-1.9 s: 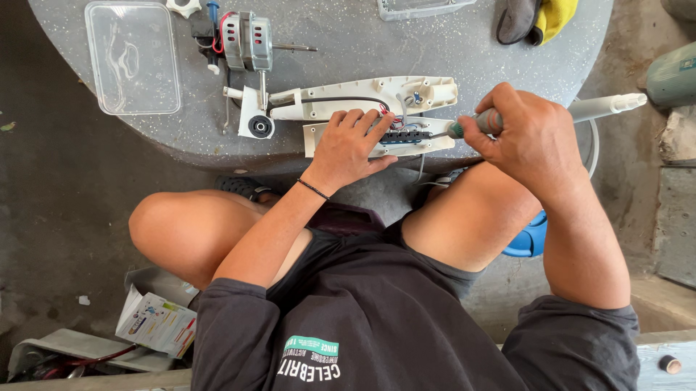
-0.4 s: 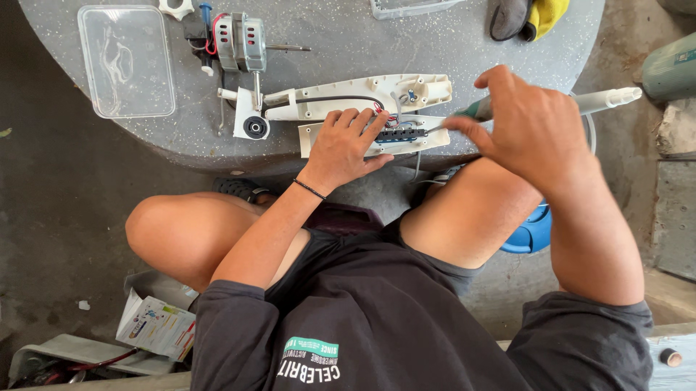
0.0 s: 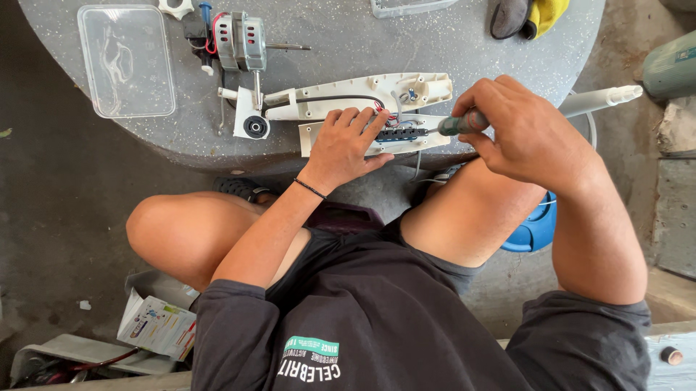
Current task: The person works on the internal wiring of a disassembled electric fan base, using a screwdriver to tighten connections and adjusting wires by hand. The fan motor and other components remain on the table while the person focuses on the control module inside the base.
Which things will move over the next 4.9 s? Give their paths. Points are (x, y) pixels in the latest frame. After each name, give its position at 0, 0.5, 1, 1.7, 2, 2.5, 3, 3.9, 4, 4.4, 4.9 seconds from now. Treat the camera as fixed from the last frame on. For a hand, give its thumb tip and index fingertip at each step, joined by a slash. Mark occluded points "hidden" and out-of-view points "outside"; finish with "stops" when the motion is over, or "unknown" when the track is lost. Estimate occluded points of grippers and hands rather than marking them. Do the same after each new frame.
green-handled screwdriver: (459, 125) (470, 133) (440, 133) (435, 128) (500, 110) (456, 115) (449, 161) (471, 146) (473, 131) (459, 120) (402, 132)
white fan housing cover with black switch module: (376, 137) (376, 137) (374, 136) (373, 134) (374, 135) (375, 132) (351, 169) (352, 148) (352, 146) (355, 141) (356, 127)
white fan housing half with attached motor: (360, 96) (360, 96) (360, 96) (360, 96) (360, 96) (360, 96) (345, 126) (374, 119) stops
left hand: (387, 156)/(386, 111) (374, 167)/(370, 111) (355, 159)/(350, 140) (370, 163)/(353, 131) (369, 166)/(362, 134) (399, 177)/(368, 157) (402, 184)/(348, 172) (394, 187)/(346, 159) (394, 186)/(346, 159) (392, 187)/(350, 159) (383, 182)/(350, 158)
right hand: (469, 136)/(463, 109) (459, 138)/(461, 123) (429, 137)/(432, 127) (426, 136)/(432, 125) (479, 114)/(494, 107) (444, 120)/(447, 98) (432, 168)/(430, 160) (458, 121)/(462, 123) (500, 99)/(497, 108) (471, 103)/(490, 82) (418, 140)/(440, 114)

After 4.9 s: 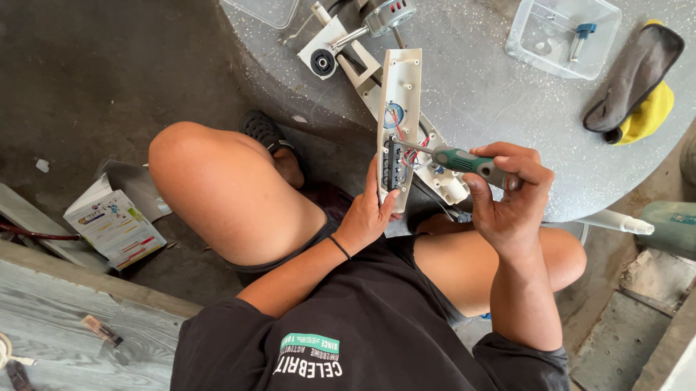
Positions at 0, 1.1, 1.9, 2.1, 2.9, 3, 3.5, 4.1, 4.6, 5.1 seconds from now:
green-handled screwdriver: hidden hidden hidden (563, 145) hidden hidden hidden hidden hidden (575, 136)
white fan housing cover with black switch module: (398, 130) (403, 128) (407, 129) (406, 128) (408, 129) (408, 129) (408, 128) (408, 126) (419, 124) (420, 122)
left hand: (396, 193)/(376, 155) (394, 191)/(373, 154) (394, 192)/(373, 155) (394, 191)/(372, 155) (395, 191)/(374, 154) (395, 191)/(374, 154) (395, 190)/(376, 153) (395, 188)/(375, 152) (397, 188)/(392, 165) (399, 187)/(397, 170)
right hand: (465, 174)/(505, 163) (459, 193)/(475, 188) (488, 194)/(508, 170) (477, 182)/(515, 176) (483, 185)/(496, 159) (482, 184)/(496, 161) (489, 187)/(481, 167) (467, 182)/(490, 159) (482, 192)/(506, 176) (574, 153)/(579, 154)

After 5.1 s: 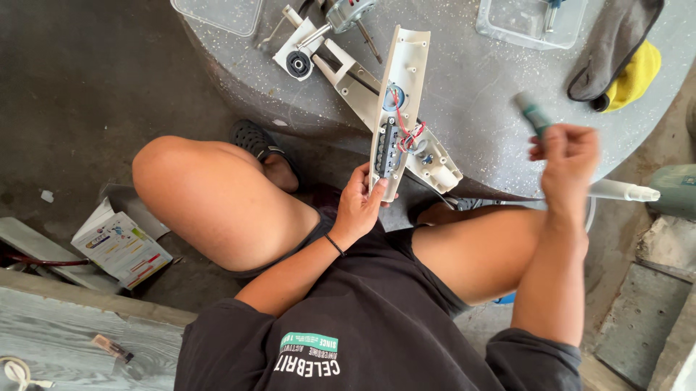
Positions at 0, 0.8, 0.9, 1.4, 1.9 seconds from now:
green-handled screwdriver: (533, 114) (479, 123) stops
left hand: (384, 180)/(381, 164) (386, 183)/(382, 158) (386, 182)/(382, 158) (391, 191)/(386, 157) (390, 164)/(398, 148)
right hand: (555, 126)/(561, 127) (477, 146)/(493, 133) (458, 157)/(470, 146) (404, 204)/(410, 175) (415, 187)/(425, 183)

